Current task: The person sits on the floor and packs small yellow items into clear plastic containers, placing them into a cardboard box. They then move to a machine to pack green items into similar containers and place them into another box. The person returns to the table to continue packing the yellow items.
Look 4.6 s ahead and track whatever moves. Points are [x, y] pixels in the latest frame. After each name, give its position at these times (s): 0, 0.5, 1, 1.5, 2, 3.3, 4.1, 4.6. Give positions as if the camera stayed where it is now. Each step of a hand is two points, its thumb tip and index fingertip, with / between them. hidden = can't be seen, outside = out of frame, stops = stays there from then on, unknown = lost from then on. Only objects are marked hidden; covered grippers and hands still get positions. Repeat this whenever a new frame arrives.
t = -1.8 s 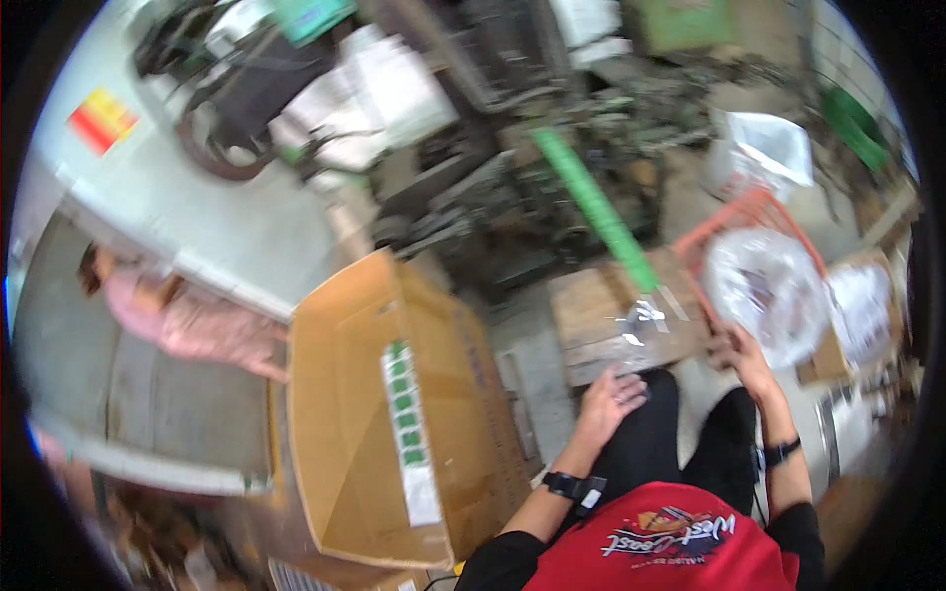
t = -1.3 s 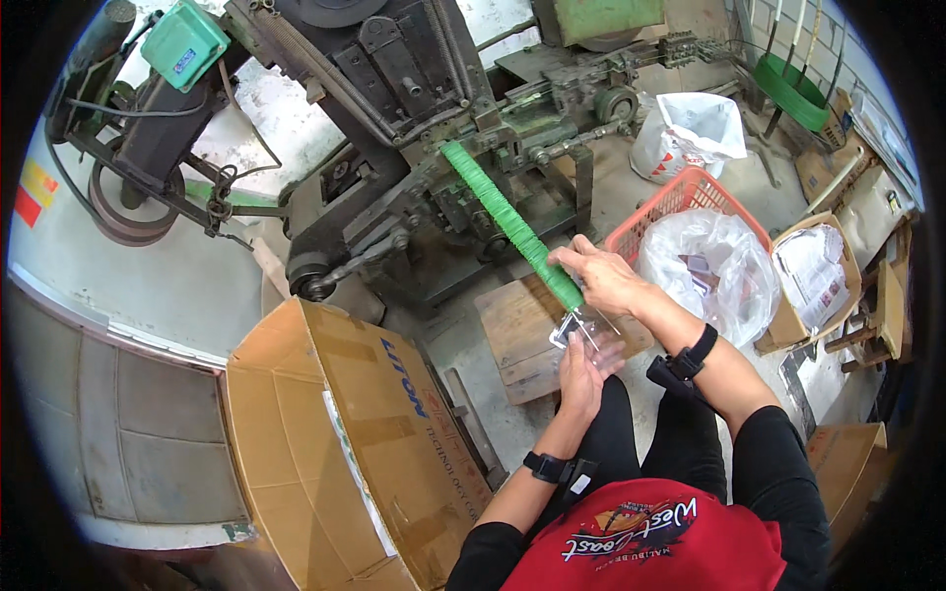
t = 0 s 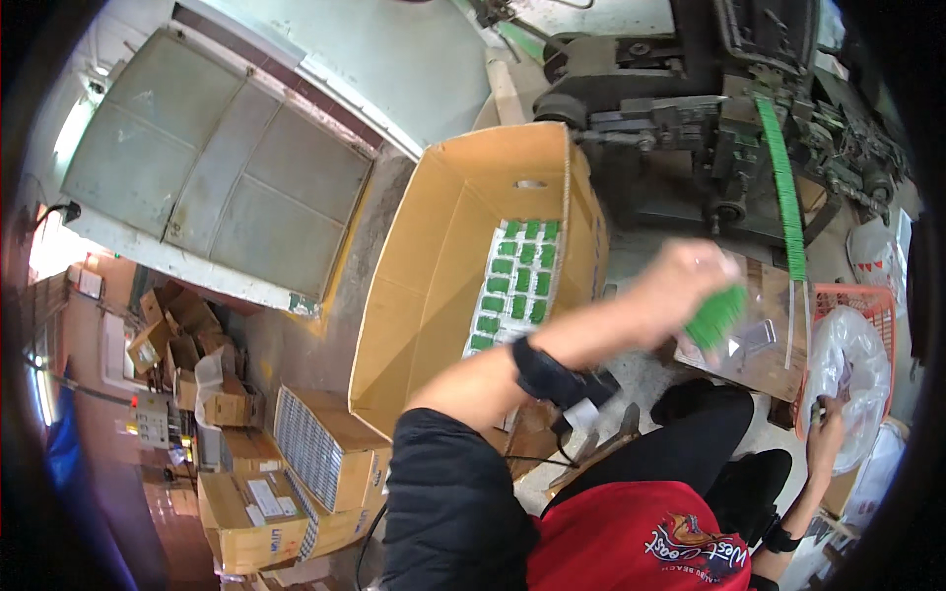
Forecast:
clear plastic container for green clips: [715, 315] [503, 291] [584, 360] hidden hidden hidden hidden hidden
clear plastic container for green clips: [757, 335] [757, 335] [757, 335] [757, 335] [767, 342] [774, 356] [792, 361] [793, 355]
left hand: [734, 266]/[733, 282] [494, 268]/[501, 276] [570, 337]/[566, 342] [542, 319]/[543, 327] [580, 71]/[588, 78] [757, 324]/[769, 334] [775, 329]/[787, 347] [770, 318]/[781, 332]
right hand: [820, 409]/[824, 398] [781, 429]/[780, 415] [774, 425]/[771, 410] [780, 371]/[792, 354] [773, 342]/[774, 339] [812, 288]/[807, 244] [806, 330]/[800, 311] [799, 344]/[795, 324]

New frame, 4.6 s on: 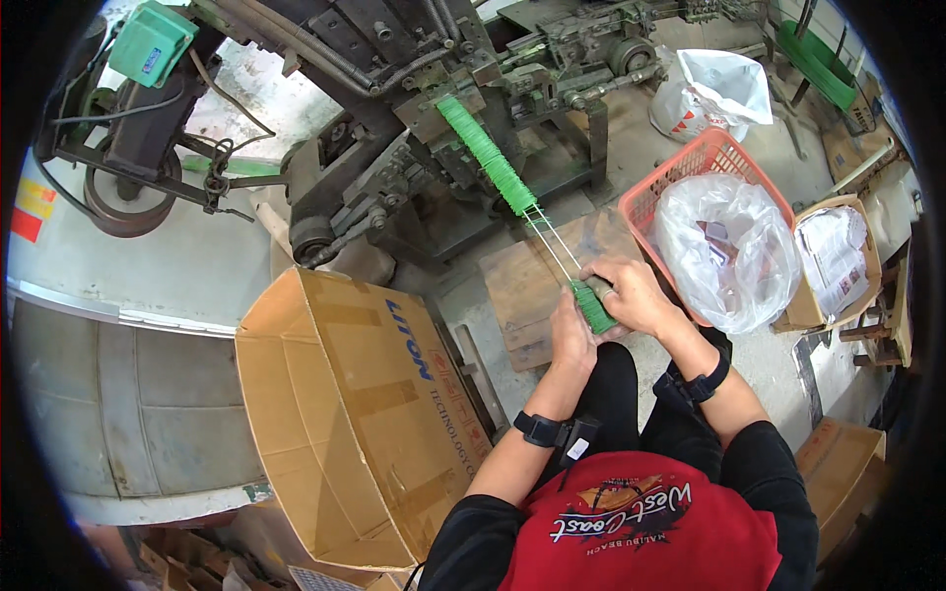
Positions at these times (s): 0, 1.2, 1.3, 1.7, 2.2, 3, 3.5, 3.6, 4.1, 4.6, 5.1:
clear plastic container for green clips: [597, 312] [294, 387] [327, 394] [442, 417] hidden hidden hidden hidden hidden hidden [452, 411]
clear plastic container for green clips: hidden hidden hidden [671, 256] [714, 204] [558, 327] [599, 306] [599, 311] [617, 394] [319, 379] [432, 416]
left hand: [567, 285]/[592, 284] [277, 368]/[286, 375] [310, 381]/[318, 384] [430, 410]/[430, 409] [369, 397]/[373, 395] [524, 305]/[558, 302] [564, 287]/[597, 281] [557, 289]/[589, 284] [621, 357]/[631, 375] [307, 365]/[314, 370] [418, 420]/[419, 413]
right hand: [607, 288]/[591, 275] [638, 269]/[638, 254] [655, 264]/[657, 256] [680, 256]/[688, 262] [720, 230]/[719, 216] [560, 198]/[526, 176] [600, 272]/[584, 263] [601, 284]/[585, 273] [697, 281]/[682, 261] [711, 328]/[711, 317] [721, 367]/[721, 355]

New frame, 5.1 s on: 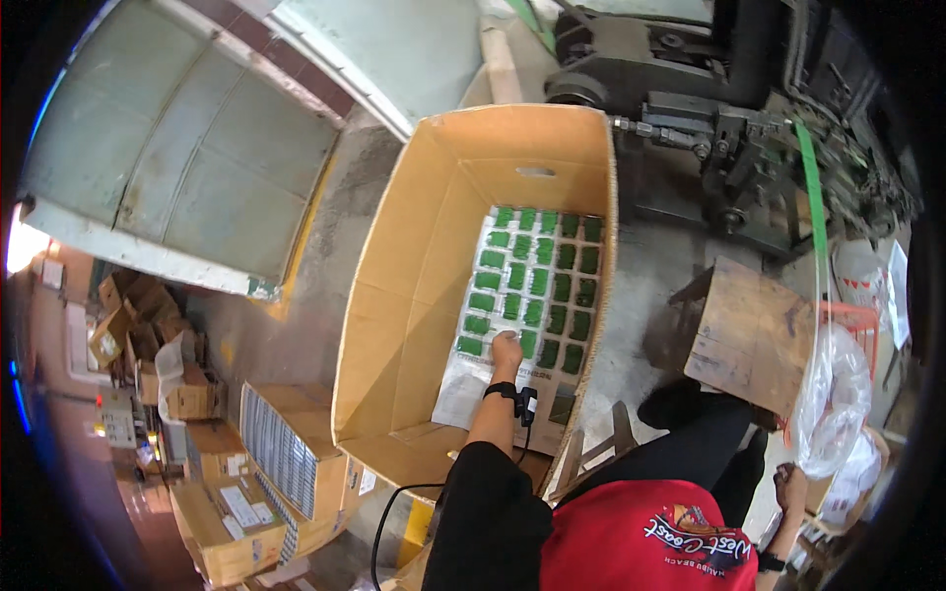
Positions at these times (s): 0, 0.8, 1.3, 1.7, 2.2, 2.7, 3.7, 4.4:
stack of clear plastic containers: hidden hidden hidden hidden hidden [767, 364] [745, 323] [748, 323]
stack of clear plastic containers: hidden [818, 393] [802, 383] [835, 381] [787, 348] [779, 358] [781, 326] [781, 326]
left hand: [511, 340]/[514, 332] [521, 245]/[513, 238] [518, 238]/[500, 229] [501, 242]/[482, 222] [718, 442]/[717, 420] [735, 377]/[735, 334] [717, 312]/[721, 310] [727, 374]/[732, 377]
right hand: [778, 480]/[782, 472] [806, 398]/[804, 397] [783, 396]/[789, 393] [814, 389]/[823, 386] [778, 366]/[790, 337] [769, 385]/[787, 352] [782, 384]/[786, 371] [784, 377]/[787, 366]

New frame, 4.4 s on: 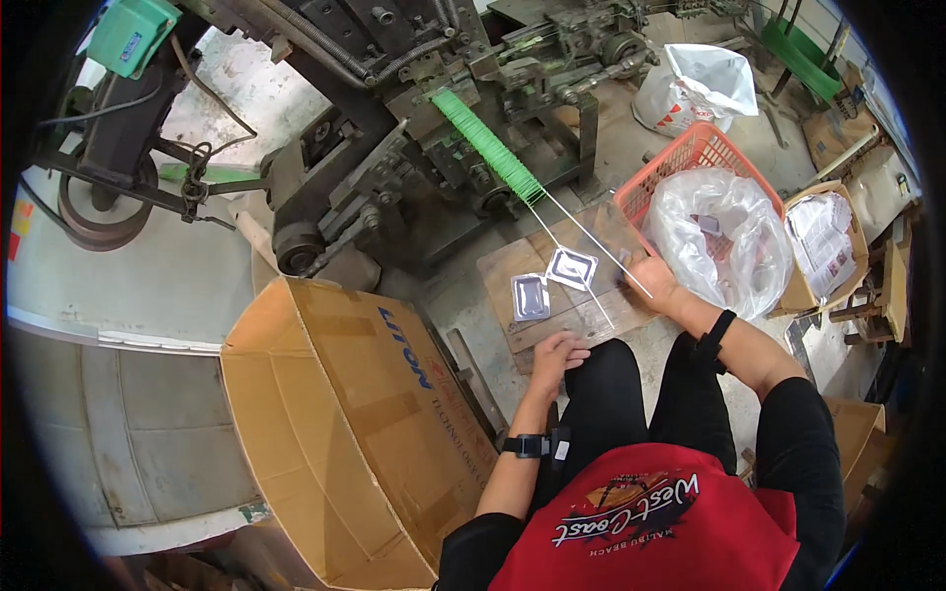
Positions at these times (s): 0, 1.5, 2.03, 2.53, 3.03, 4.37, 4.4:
clear plastic container for green clips: hidden [610, 327] [611, 305] [608, 298] [609, 299] [297, 373] [302, 382]
stack of clear plastic containers: [628, 284] [621, 283] [621, 283] [621, 283] [621, 283] [638, 270] [640, 267]
left hand: [569, 337]/[578, 334] [576, 302]/[614, 296] [571, 289]/[609, 276] [569, 279]/[604, 271] [569, 285]/[603, 275] [278, 360]/[290, 365] [279, 367]/[290, 373]
right hand: [639, 281]/[634, 270] [560, 183]/[511, 158] [607, 269]/[592, 265] [588, 202]/[540, 172] [590, 219]/[566, 213] [649, 274]/[647, 261] [651, 272]/[649, 259]

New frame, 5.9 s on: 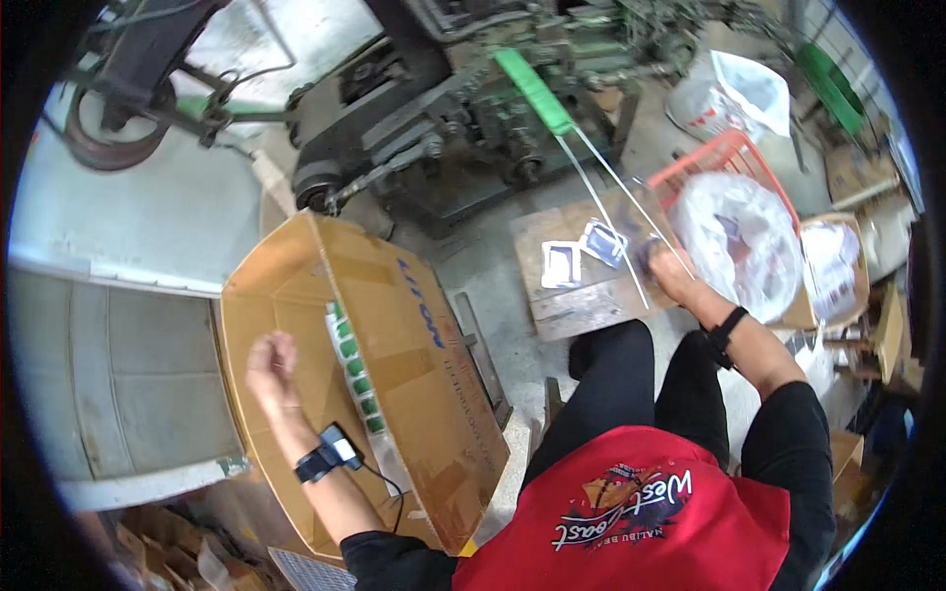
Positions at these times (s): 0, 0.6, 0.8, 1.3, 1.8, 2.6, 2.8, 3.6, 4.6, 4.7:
clear plastic container for green clips: hidden hidden hidden hidden hidden [671, 294] [673, 296] [641, 310] [644, 283] [657, 294]
stack of clear plastic containers: [650, 254] [639, 281] [635, 288] [636, 286] [651, 284] [636, 284] [639, 285] [653, 278] hidden hidden
left hand: [267, 343]/[275, 339] [635, 296]/[626, 318] [629, 276]/[627, 298] [635, 273]/[639, 278] [659, 277]/[646, 273] [627, 266]/[617, 262] [619, 270]/[612, 268] [617, 279]/[642, 274] [625, 246]/[648, 252] [644, 262]/[660, 268]
right hand: [658, 264]/[657, 259] [658, 292]/[656, 286] [655, 297]/[657, 291] [645, 298]/[645, 290] [657, 308]/[658, 298] [678, 309]/[681, 311] [675, 310]/[677, 310] [595, 120]/[558, 88] [666, 271]/[653, 257] [680, 279]/[666, 261]

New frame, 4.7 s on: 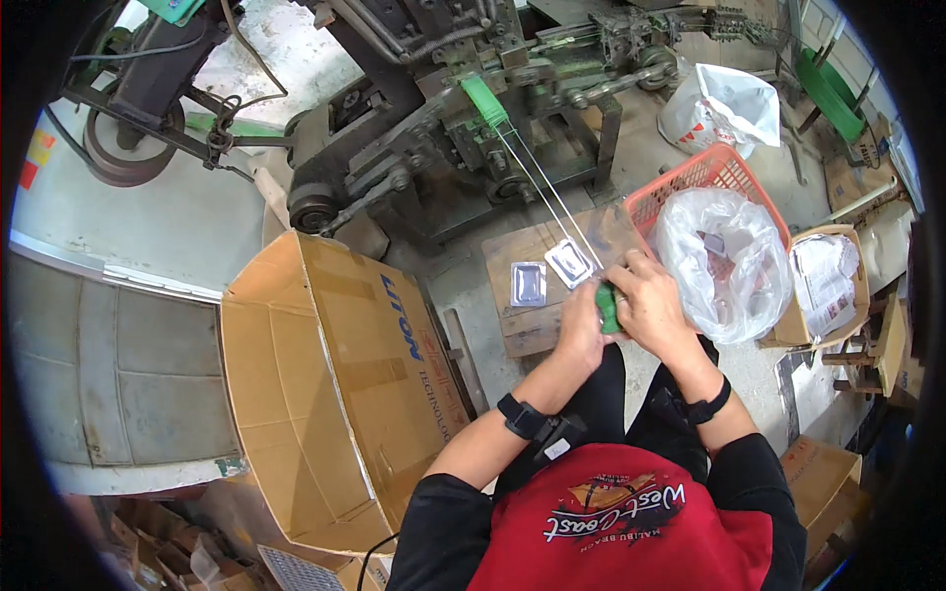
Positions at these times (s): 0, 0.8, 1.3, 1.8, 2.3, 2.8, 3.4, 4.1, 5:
clear plastic container for green clips: [608, 309] [414, 345] [340, 408] [396, 472] [386, 452] hidden hidden hidden hidden
stack of clear plastic containers: hidden [614, 292] [630, 282] [630, 282] [630, 282] [623, 268] [608, 297] [608, 283] [608, 283]
left hand: [594, 278]/[615, 283] [403, 305]/[419, 308] [323, 400]/[332, 391] [385, 463]/[385, 461] [379, 462]/[383, 462] [238, 353]/[243, 342] [603, 290]/[600, 322] [561, 296]/[567, 290] [562, 294]/[601, 299]
right hand: [628, 293]/[613, 276] [633, 292]/[622, 261] [661, 274]/[659, 259] [663, 263]/[665, 251] [665, 267]/[663, 259] [632, 284]/[632, 276] [622, 292]/[623, 279] [622, 300]/[613, 270] [572, 174]/[555, 166]

